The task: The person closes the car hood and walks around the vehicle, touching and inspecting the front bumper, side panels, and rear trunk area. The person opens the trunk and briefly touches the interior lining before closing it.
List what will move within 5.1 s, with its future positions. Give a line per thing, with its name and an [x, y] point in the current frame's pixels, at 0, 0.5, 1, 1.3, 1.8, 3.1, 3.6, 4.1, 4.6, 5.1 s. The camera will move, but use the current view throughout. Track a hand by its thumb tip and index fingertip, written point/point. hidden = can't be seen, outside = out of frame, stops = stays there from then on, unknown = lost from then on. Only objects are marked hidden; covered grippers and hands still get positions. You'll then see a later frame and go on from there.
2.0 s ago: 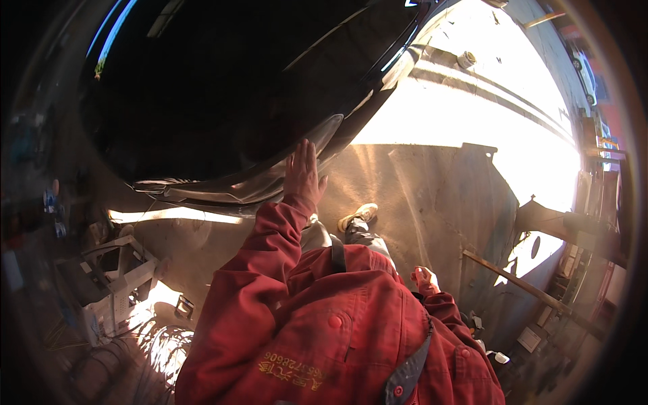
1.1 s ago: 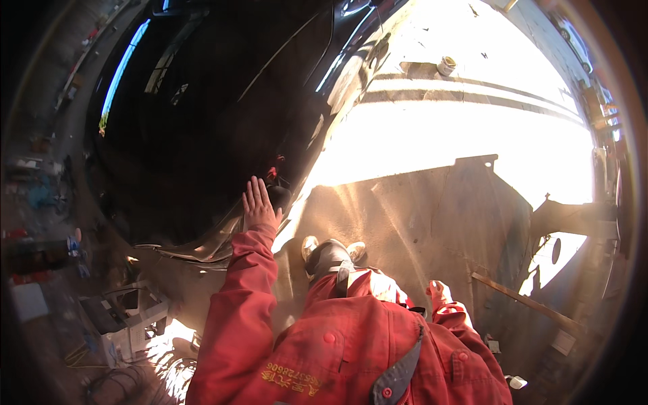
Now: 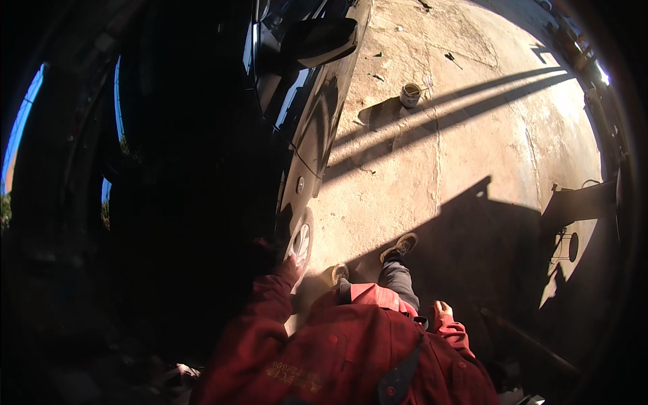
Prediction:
black front car door: [309, 91] [309, 91] [309, 91] [309, 91] [309, 91] [277, 91] [297, 89] [326, 95] [443, 120] [476, 140]
left hand: [301, 268]/[292, 258] [356, 230]/[351, 223] [380, 151]/[370, 149] [399, 71]/[392, 71] [424, 83]/[413, 88] [357, 15]/[346, 11] [354, 8]/[344, 12] [389, 14]/[383, 18] [463, 26]/[465, 25] [518, 45]/[528, 48]
right hand: [435, 301]/[433, 301] [478, 240]/[476, 247] [491, 173]/[489, 178] [490, 167]/[489, 174] [509, 102]/[509, 106] [445, 17]/[445, 19] [435, 13]/[436, 15] [413, 3]/[412, 5] [412, 8]/[413, 9] [378, 4]/[373, 7]

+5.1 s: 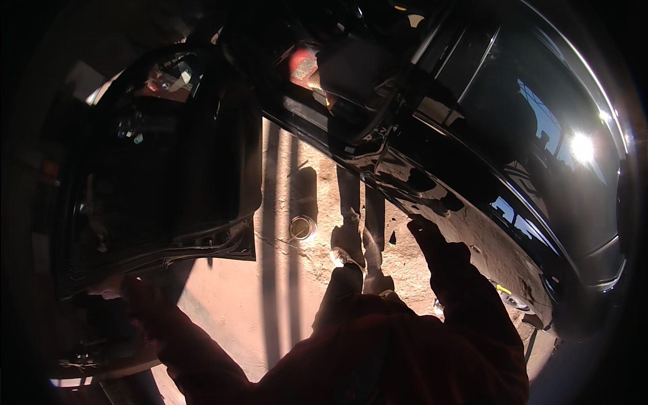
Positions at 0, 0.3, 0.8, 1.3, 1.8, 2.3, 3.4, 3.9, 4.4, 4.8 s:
black front car door: [172, 187] [172, 176] [169, 169] [183, 152] [181, 157] [156, 160] [174, 196] [243, 140] [298, 93] [319, 78]
left hand: [130, 255]/[119, 256] [128, 262]/[120, 265] [143, 252]/[139, 258] [169, 180]/[158, 168] [174, 182]/[162, 169] [138, 212]/[120, 215] [116, 285]/[118, 275] [250, 179]/[218, 155] [396, 109]/[379, 64] [300, 225]/[293, 208]
right hand: [409, 228]/[411, 218] [357, 163]/[357, 152] [295, 109]/[298, 104] [315, 126]/[318, 122] [306, 127]/[311, 126] [372, 202]/[380, 202] [438, 304]/[440, 305] [424, 306]/[423, 307] [426, 329]/[425, 330] [420, 326]/[420, 326]

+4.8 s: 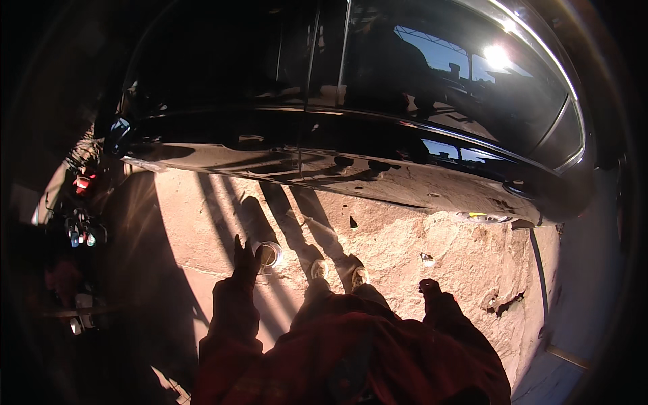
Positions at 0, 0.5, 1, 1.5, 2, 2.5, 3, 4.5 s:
black rear car door: [430, 132] [430, 132] [430, 132] [430, 132] [430, 132] [459, 127] [459, 134] [388, 388]
left hand: [262, 248]/[249, 237] [298, 272]/[292, 269] [339, 226]/[333, 219] [288, 264]/[281, 266] [434, 220]/[434, 210] [514, 189]/[498, 180] [513, 196]/[500, 184] outside
right hand: [417, 282]/[418, 282] [412, 316]/[414, 314] [428, 356]/[428, 358] [404, 324]/[406, 323] [432, 356]/[428, 356] [474, 338]/[470, 339] [508, 325]/[505, 325] [500, 298]/[499, 297]

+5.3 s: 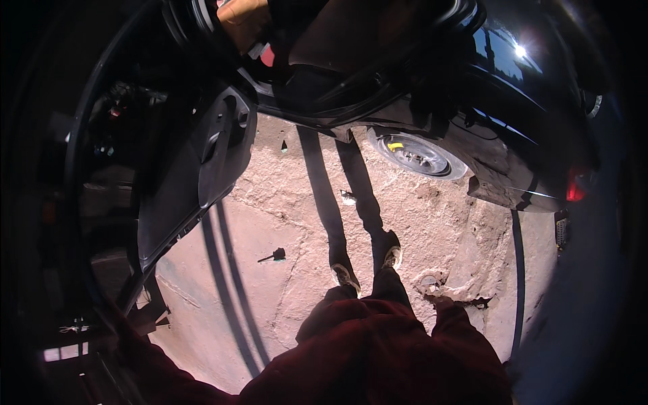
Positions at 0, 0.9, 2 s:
black rear car door: [157, 177] [206, 205] [227, 167]
left hand: [106, 297]/[95, 291] [236, 287]/[238, 252] [269, 262]/[284, 219]
right hand: [432, 302]/[433, 301] [345, 265]/[346, 263] [355, 280]/[353, 279]

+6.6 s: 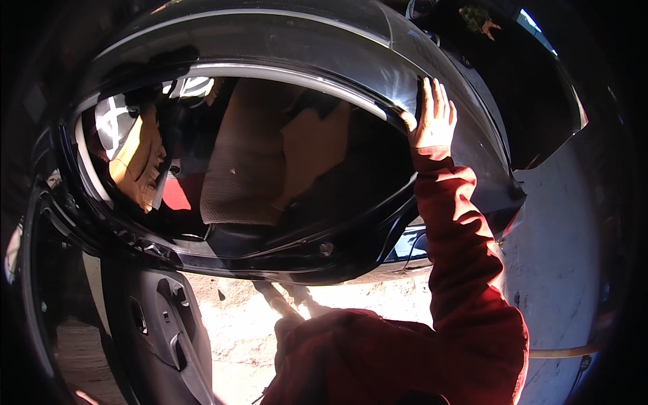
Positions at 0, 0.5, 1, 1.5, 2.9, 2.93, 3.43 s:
black rear car door: [116, 324] [116, 324] [116, 324] [154, 400] [261, 285] stops
right hand: [395, 109]/[425, 78] [433, 140]/[467, 120] [422, 253]/[444, 235] [419, 342]/[422, 339] [443, 340]/[442, 336] [441, 341]/[440, 336] [457, 351]/[456, 349]

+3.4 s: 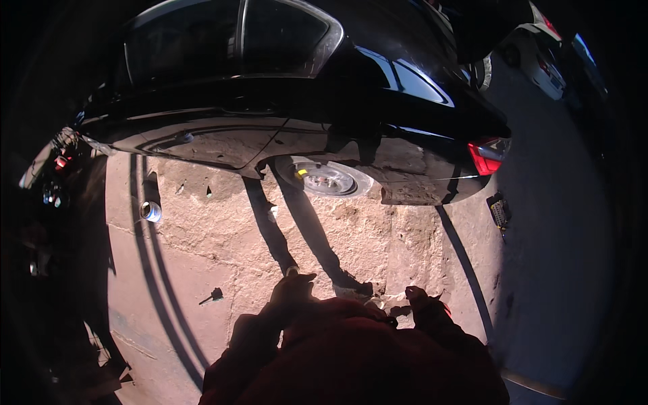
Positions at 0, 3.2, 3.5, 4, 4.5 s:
right hand: [405, 291]/[404, 289] [494, 113]/[491, 110] [469, 86]/[467, 80] stops

